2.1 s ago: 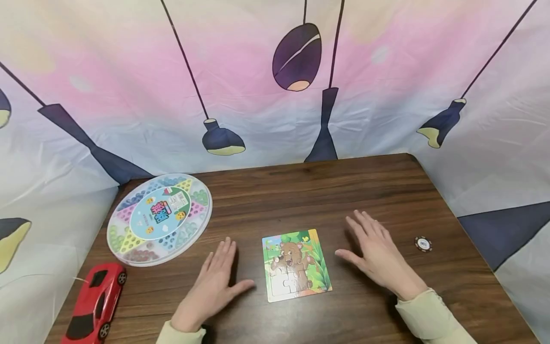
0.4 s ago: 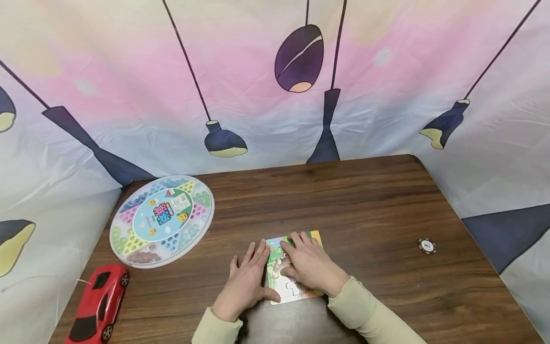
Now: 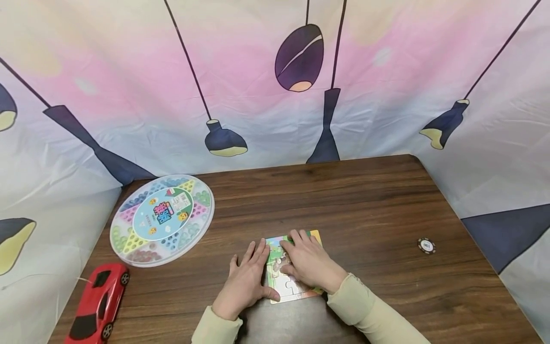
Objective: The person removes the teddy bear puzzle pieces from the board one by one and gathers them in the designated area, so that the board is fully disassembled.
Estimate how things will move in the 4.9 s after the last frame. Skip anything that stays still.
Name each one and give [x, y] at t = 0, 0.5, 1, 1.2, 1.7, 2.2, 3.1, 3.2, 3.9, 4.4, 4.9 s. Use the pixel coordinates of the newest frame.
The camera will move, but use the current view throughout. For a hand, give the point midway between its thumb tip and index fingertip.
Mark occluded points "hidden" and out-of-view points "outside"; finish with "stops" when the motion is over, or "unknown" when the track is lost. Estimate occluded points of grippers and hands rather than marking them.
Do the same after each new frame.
right hand: [273, 256] [272, 257] [272, 259] [271, 260] [272, 258] [272, 258] [271, 258] [271, 258] [270, 256] [269, 247] [273, 241]

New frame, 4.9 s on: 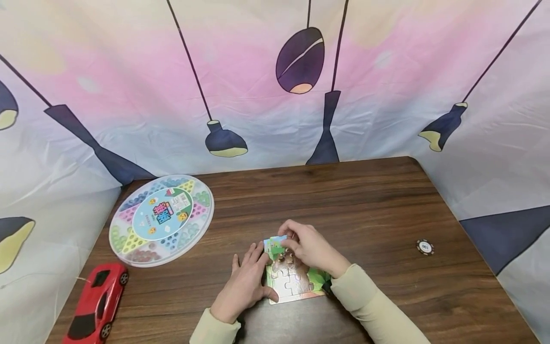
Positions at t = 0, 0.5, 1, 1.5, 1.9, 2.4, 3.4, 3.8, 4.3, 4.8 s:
blue and green corner puzzle piece: [277, 246] [321, 232] [349, 239] [353, 241] stops
right hand: [273, 241] [315, 228] [344, 233] [347, 237] [348, 238] [348, 238] [347, 238] [346, 238] [318, 241] [292, 248]

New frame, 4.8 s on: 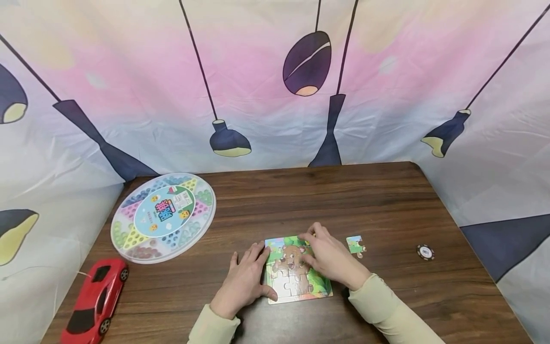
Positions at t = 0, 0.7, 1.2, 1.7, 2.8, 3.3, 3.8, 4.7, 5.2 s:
right hand: [293, 249] [283, 257] [281, 257] [281, 256] [280, 258] [280, 261] [279, 261] [280, 257] [278, 252]

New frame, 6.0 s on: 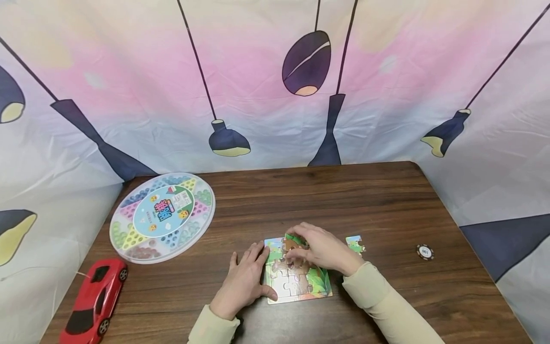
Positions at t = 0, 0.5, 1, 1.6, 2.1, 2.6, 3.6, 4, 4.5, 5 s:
brown bear-head puzzle piece: [294, 244] [317, 241] [364, 231] [378, 237] stops
right hand: [280, 245] [308, 243] [354, 234] [369, 239] [367, 241] [367, 242] [366, 241] [344, 236] [301, 252] [295, 260]

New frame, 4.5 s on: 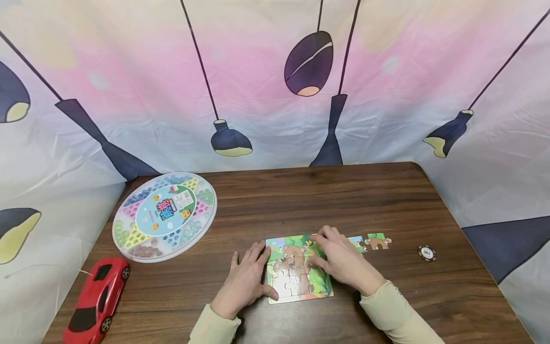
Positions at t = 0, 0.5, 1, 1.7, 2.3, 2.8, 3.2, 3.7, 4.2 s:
right hand: [302, 252] [296, 260] [299, 263] [301, 259] stops

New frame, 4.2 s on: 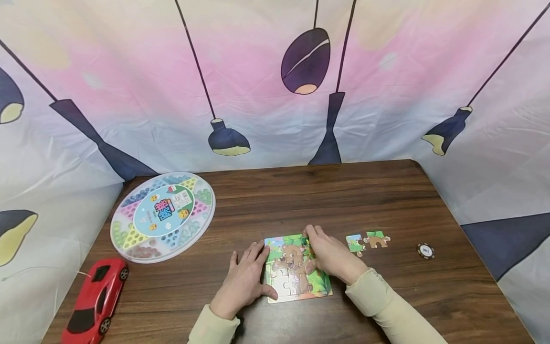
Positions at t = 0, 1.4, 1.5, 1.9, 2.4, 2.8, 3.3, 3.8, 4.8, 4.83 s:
green and yellow corner puzzle piece: [307, 240] [310, 244] [314, 243] [338, 236] [394, 229] [398, 237] [397, 237] [397, 237] hidden hidden
right hand: [297, 255] [301, 245] [305, 243] [330, 233] [388, 224] [392, 232] [394, 232] [393, 233] [370, 231] [366, 232]

